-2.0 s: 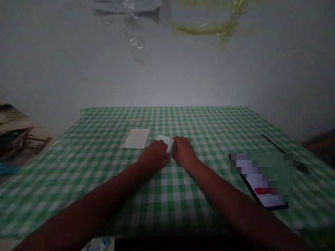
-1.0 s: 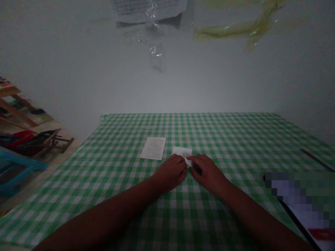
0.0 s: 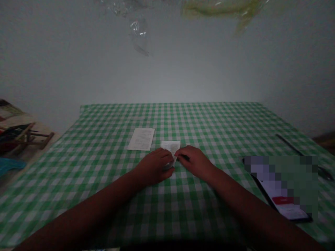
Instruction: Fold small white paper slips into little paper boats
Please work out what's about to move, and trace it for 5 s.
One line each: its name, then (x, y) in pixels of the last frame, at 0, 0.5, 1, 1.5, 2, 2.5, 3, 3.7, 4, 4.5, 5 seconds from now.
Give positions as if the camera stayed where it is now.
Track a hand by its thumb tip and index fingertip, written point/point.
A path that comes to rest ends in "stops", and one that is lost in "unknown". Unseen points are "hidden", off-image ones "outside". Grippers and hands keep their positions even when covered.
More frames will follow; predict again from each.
small white printed paper slip: (171, 149) (170, 157) (170, 156) (169, 159) (171, 165) (169, 162) (170, 159) (163, 159) (166, 167) stops
left hand: (173, 171)/(174, 165) (169, 165)/(172, 166) (163, 168)/(167, 167) (163, 170)/(168, 170) (164, 173)/(167, 171) (165, 173)/(166, 164) (165, 173)/(168, 169) (158, 171)/(164, 171) (159, 174)/(169, 176) (156, 164)/(164, 161) (159, 165)/(165, 154)
right hand: (179, 157)/(174, 158) (181, 162)/(175, 162) (179, 164)/(173, 163) (178, 165)/(173, 164) (183, 172)/(177, 173) (181, 165)/(175, 159) (178, 167)/(174, 165) (168, 169)/(160, 159) (172, 178)/(164, 165) (172, 182)/(167, 168) (171, 186)/(165, 168)

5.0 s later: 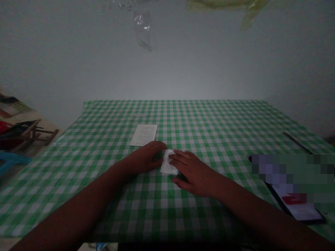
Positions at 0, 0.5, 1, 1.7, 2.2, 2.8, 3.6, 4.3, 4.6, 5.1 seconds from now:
left hand: (162, 161)/(168, 150) (162, 161)/(168, 151) (165, 161)/(169, 153) (163, 161)/(167, 156) stops
right hand: (174, 182)/(168, 164) (175, 175)/(168, 164) (180, 173)/(169, 165) (178, 173)/(170, 168) (179, 174)/(170, 171) (179, 174)/(170, 172) (174, 169)/(169, 170) (167, 133)/(164, 137) (170, 137)/(166, 140) (177, 145)/(173, 144)

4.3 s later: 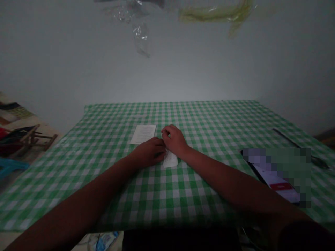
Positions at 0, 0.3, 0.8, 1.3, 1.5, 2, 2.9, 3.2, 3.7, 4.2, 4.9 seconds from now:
left hand: (165, 154)/(167, 155) (165, 156)/(167, 155) (165, 157)/(166, 154) (165, 157)/(167, 154) (165, 157)/(167, 154) (164, 159)/(166, 154) (167, 162)/(167, 155) stops
right hand: (164, 131)/(162, 135) (167, 135)/(164, 138) (174, 142)/(171, 141) (186, 130)/(183, 132) (185, 129)/(182, 133) (174, 164)/(168, 163) (172, 167)/(167, 167) (177, 162)/(172, 164) (177, 151)/(176, 154) (177, 153)/(176, 151) (179, 154)/(175, 151)

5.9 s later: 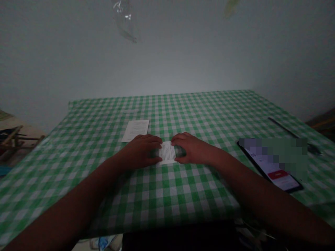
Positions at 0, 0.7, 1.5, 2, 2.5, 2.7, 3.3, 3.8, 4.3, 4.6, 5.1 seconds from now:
small white printed paper slip: (167, 153) (167, 153) (166, 150) (167, 148) (167, 145) (166, 146) hidden hidden (170, 146) (168, 146) (170, 144)
left hand: (160, 161)/(162, 150) (161, 164)/(162, 150) (166, 161)/(165, 149) (164, 159)/(168, 150) (168, 157)/(168, 149) (163, 151)/(165, 151) (166, 152)/(164, 154) (167, 151)/(166, 153) (162, 147)/(163, 148) (167, 149)/(166, 151) (163, 146)/(163, 148)
right hand: (176, 161)/(170, 146) (173, 141)/(175, 142) (171, 154)/(171, 146) (171, 156)/(171, 148) (168, 151)/(169, 151) (169, 151)/(170, 152) (171, 150)/(170, 151) (171, 150)/(171, 151) (178, 142)/(176, 139) (171, 148)/(170, 150) (180, 140)/(180, 141)

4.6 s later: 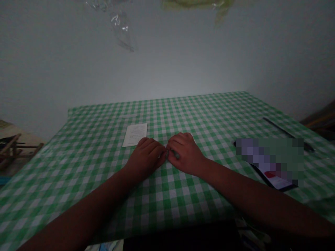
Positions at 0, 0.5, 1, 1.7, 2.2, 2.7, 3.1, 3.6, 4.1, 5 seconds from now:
left hand: (165, 152)/(165, 154) (161, 150)/(162, 151) (165, 152)/(165, 153) (159, 149)/(160, 149) (166, 156)/(169, 145) (161, 151)/(164, 149) (166, 155)/(168, 152) (165, 155)/(167, 155) (160, 151)/(162, 152) (158, 147)/(160, 146)
right hand: (169, 151)/(168, 152) (178, 143)/(178, 143) (168, 152)/(168, 152) (175, 145)/(174, 144) (167, 147)/(168, 149) (171, 149)/(167, 145) (171, 149)/(170, 151) (172, 151)/(170, 151) (181, 141)/(178, 139) (181, 143)/(180, 145)

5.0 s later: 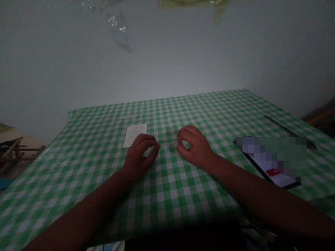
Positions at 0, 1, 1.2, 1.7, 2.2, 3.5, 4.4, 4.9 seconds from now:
small white printed paper slip: (169, 144) (165, 146) (163, 143) (167, 146) (166, 147) (169, 153) stops
left hand: (158, 147)/(160, 146) (160, 149)/(160, 152) (154, 146)/(154, 147) (163, 149)/(163, 148) (158, 143)/(158, 142) (164, 156)/(166, 154) (164, 156)/(163, 154) (164, 156)/(160, 154)
right hand: (181, 143)/(180, 145) (168, 150)/(168, 152) (173, 145)/(172, 147) (171, 148)/(171, 149) (178, 140)/(177, 139) (170, 150)/(170, 151) stops

